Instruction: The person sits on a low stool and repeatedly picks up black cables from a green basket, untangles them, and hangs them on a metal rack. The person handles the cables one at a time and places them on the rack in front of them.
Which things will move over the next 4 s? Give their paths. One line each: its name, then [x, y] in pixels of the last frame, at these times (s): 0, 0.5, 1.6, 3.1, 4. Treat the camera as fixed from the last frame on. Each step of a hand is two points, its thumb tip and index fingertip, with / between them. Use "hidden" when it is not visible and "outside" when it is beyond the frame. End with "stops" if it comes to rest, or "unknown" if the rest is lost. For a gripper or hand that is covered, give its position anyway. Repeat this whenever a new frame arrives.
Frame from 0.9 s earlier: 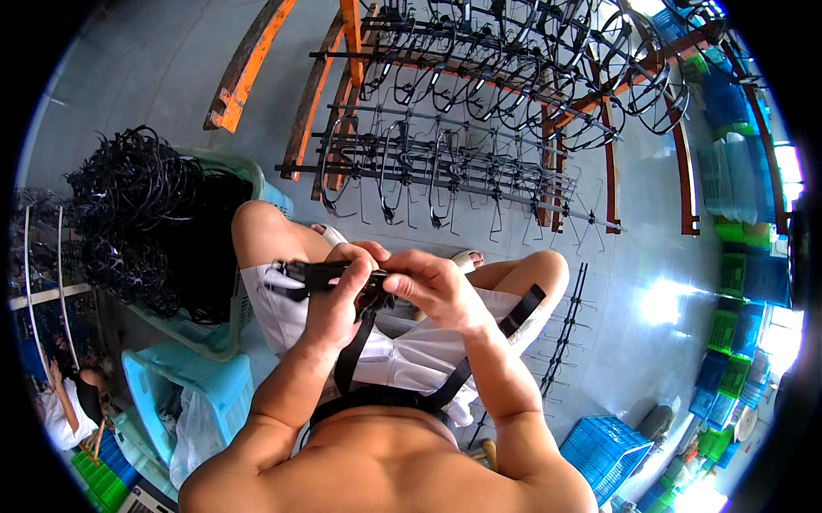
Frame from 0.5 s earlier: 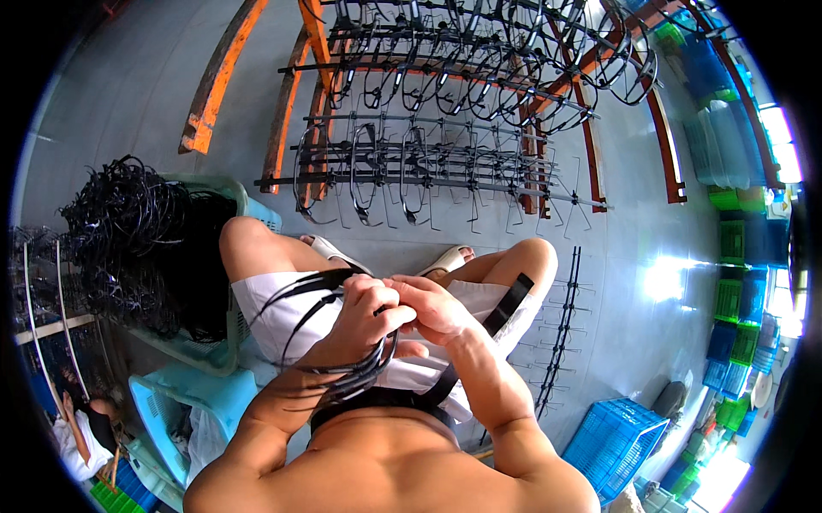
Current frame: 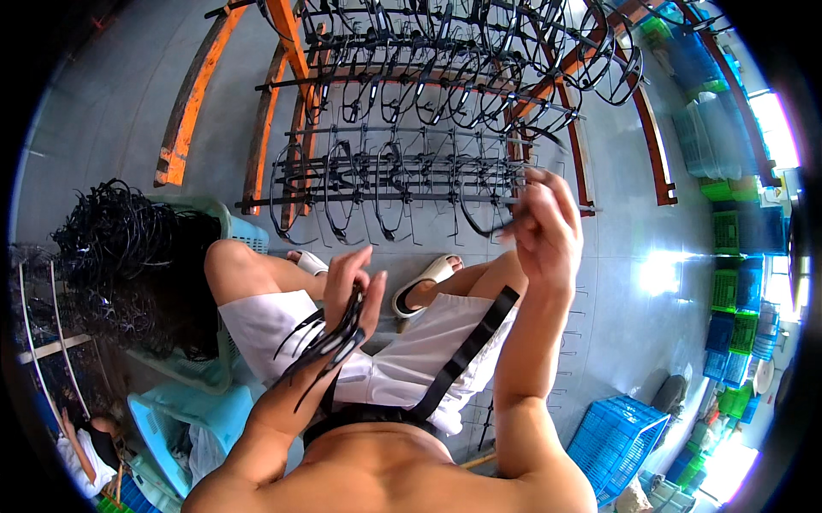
bunch of black curved plastic pieces: [331, 339] [350, 301] [354, 296] [350, 288] [329, 321]
single black curved plastic piece: [507, 199] [440, 189] [443, 182] [446, 199] [445, 199]
left hand: [381, 277]/[367, 250] [395, 239]/[383, 234] [395, 235]/[389, 238] [390, 225]/[385, 225] [362, 300]/[391, 276]
right hand: [537, 186]/[523, 196] [424, 172]/[422, 187] [426, 170]/[426, 184] [433, 185]/[436, 199] [392, 313]/[388, 291]

